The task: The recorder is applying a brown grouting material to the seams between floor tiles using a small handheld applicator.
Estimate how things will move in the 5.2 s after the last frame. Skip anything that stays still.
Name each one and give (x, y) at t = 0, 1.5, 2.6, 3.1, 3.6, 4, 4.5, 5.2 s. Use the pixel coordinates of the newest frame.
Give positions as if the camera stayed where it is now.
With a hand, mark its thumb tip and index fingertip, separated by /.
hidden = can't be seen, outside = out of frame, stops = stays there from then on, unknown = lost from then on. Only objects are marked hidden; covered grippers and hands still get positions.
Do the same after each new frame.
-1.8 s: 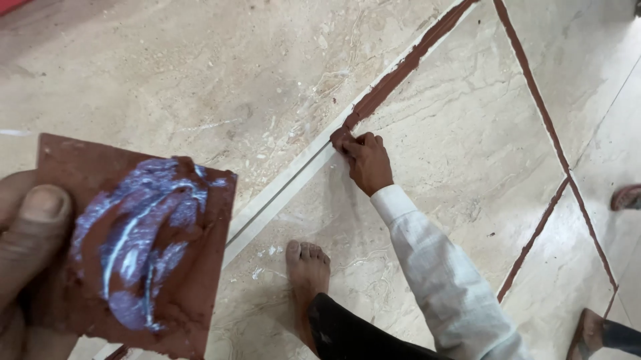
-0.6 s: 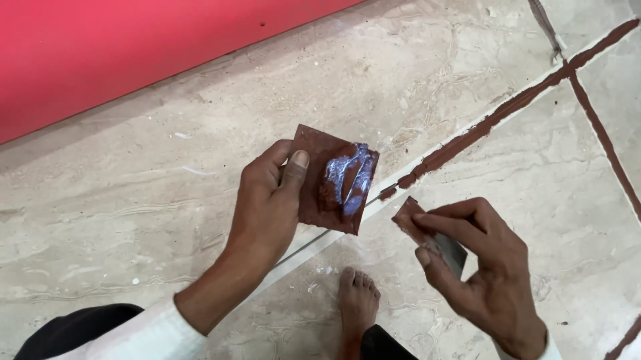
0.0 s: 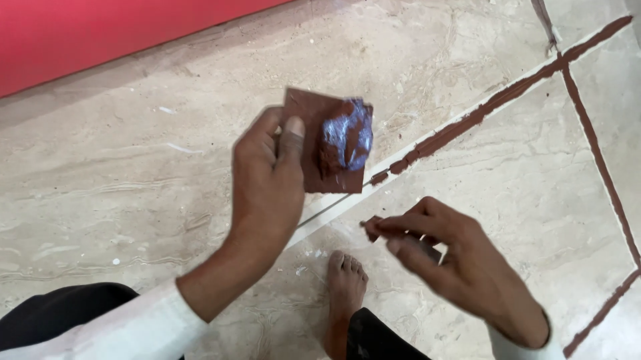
square plate with brown grout: (327, 142) (263, 133) (207, 165) (205, 177) (204, 190) (260, 172) (269, 169) (267, 162)
small metal scraper blade: (401, 241) (377, 175) (426, 130) (423, 132) (388, 167) (398, 183) (411, 203) (389, 177)
left hand: (296, 123)/(311, 137) (215, 108)/(253, 105) (161, 143)/(192, 120) unknown
right hand: (393, 235)/(385, 216) (379, 187)/(377, 172) (432, 132)/(427, 126) (424, 132)/(418, 127) (390, 166)/(380, 161) (352, 219)/(355, 216) (418, 198)/(404, 191) (383, 189)/(383, 174)

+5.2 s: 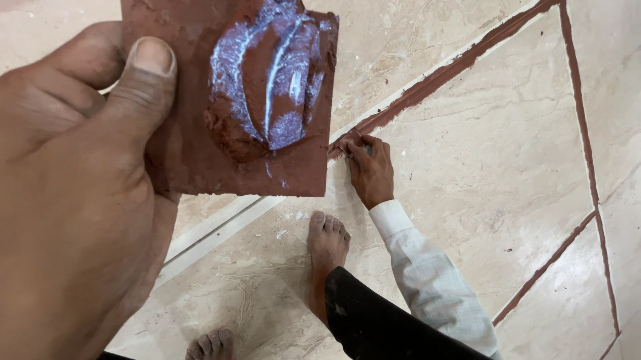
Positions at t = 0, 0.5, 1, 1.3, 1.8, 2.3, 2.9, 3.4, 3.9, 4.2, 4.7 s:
square plate with brown grout: (230, 95) (229, 105) (222, 98) (218, 100) (237, 85) (241, 95) (244, 98) (174, 121) (115, 139) (281, 68) (321, 49)
small metal scraper blade: (355, 147) (355, 160) (354, 157) (359, 146) hidden hidden hidden (355, 126) (419, 110) (367, 188) (322, 170)
left hand: (140, 37)/(220, 41) (145, 51)/(219, 38) (121, 28)/(211, 16) (118, 32)/(209, 14) (131, 14)/(220, 29) (140, 31)/(230, 53) (140, 39)/(229, 41) unknown
right hand: (347, 159)/(350, 143) (346, 161)/(350, 148) (347, 163)/(349, 153) (354, 146)/(361, 134) (339, 177)/(351, 177) (329, 178)/(334, 174) (349, 175)/(342, 155) (363, 139)/(352, 130) (412, 116)/(411, 101) (358, 171)/(358, 160) (324, 179)/(328, 167)

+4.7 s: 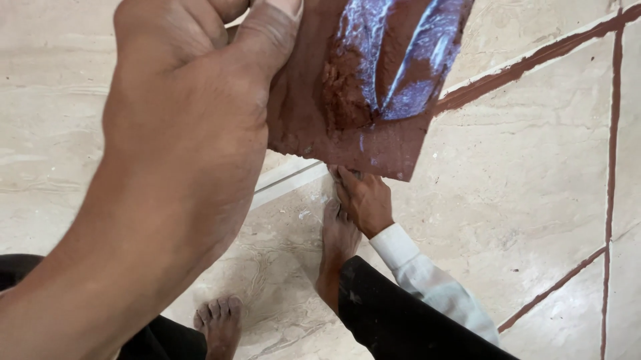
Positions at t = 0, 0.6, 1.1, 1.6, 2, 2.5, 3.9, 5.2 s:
square plate with brown grout: (366, 65) (353, 104) (354, 129) (344, 77) (318, 90) (324, 91) (322, 86) (317, 21)
small metal scraper blade: (337, 176) (499, 130) (418, 128) (382, 191) (340, 183) (333, 187) (314, 217) (359, 196)
left hand: outside/(320, 25) (332, 48)/(354, 73) (348, 79)/(350, 114) (303, 21)/(333, 50) (262, 38)/(282, 59) (265, 41)/(289, 72) (266, 45)/(288, 56) outside/(265, 17)
right hand: (338, 185)/(342, 173) (483, 167)/(489, 114) (459, 164)/(423, 118) (390, 168)/(368, 164) (339, 190)/(339, 174) (326, 192)/(328, 172) (309, 223)/(307, 206) (367, 204)/(354, 191)

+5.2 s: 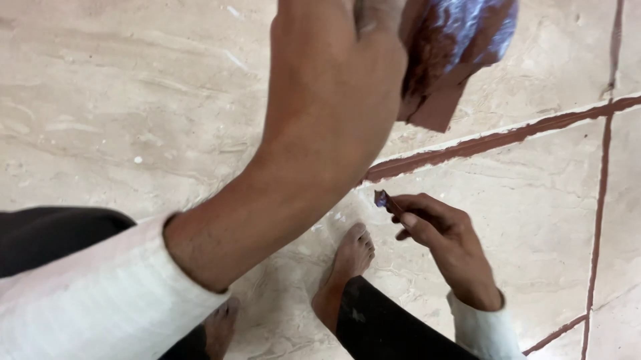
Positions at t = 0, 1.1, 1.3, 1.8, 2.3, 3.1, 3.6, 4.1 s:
square plate with brown grout: (451, 45) (431, 39) (416, 46) (432, 57) (418, 83) (467, 112) stops
small metal scraper blade: (393, 208) hidden hidden hidden hidden (553, 146) (508, 158) (597, 131)
left hand: outside/(402, 29) (391, 75)/(420, 59) (388, 80)/(419, 64) (420, 67)/(453, 40) (375, 74)/(364, 86) (456, 48)/(468, 77) (454, 50)/(473, 70) (455, 43)/(470, 64)
right hand: (400, 217)/(389, 202) (305, 208)/(310, 189) (305, 209)/(308, 191) (308, 214)/(305, 197) (357, 199)/(344, 185) (558, 183)/(570, 147) (485, 183)/(512, 155) (559, 170)/(612, 132)

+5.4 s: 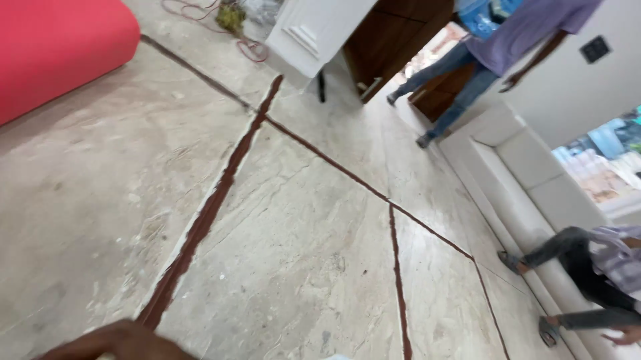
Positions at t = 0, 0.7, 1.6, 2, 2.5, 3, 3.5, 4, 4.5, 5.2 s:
square plate with brown grout: hidden outside outside (75, 297) (39, 291) (77, 276) (208, 224) (281, 225) (118, 277) outside
small metal scraper blade: hidden hidden (212, 217) (117, 255) (196, 269) (175, 270) (313, 268) (384, 296) (333, 256) (153, 326)
left hand: outside/(47, 167) outside outside outside/(44, 270) outside/(10, 254) (3, 264)/(48, 272) (165, 210)/(197, 205) (251, 210)/(265, 202) (23, 280)/(86, 254) unknown
right hand: (153, 351)/(136, 319) (179, 338)/(150, 330) (221, 234)/(206, 209) (139, 299)/(124, 246) (214, 288)/(185, 260) (192, 308)/(143, 277) (332, 276)/(316, 264) (408, 275)/(374, 282) (352, 245)/(314, 238) (153, 339)/(143, 317)

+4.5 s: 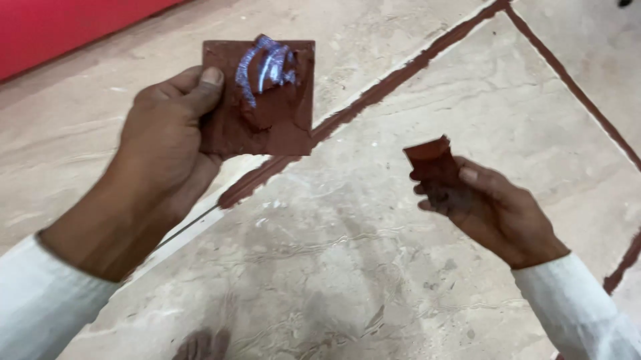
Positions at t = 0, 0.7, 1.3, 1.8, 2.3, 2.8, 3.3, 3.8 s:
square plate with brown grout: (257, 98) outside (14, 331) (12, 332) (27, 325) (73, 296) (17, 320) (20, 328)
small metal scraper blade: (438, 175) (257, 188) (255, 185) (242, 190) (230, 207) (87, 266) (200, 203) (217, 208)
left hand: (203, 64)/(241, 68) outside outside outside outside (20, 296)/(53, 281) outside outside
right hand: (467, 166)/(422, 153) (254, 198)/(253, 178) (255, 192)/(252, 179) (242, 202)/(238, 182) (228, 216)/(222, 196) (127, 273)/(66, 279) (199, 211)/(198, 191) (215, 218)/(210, 198)

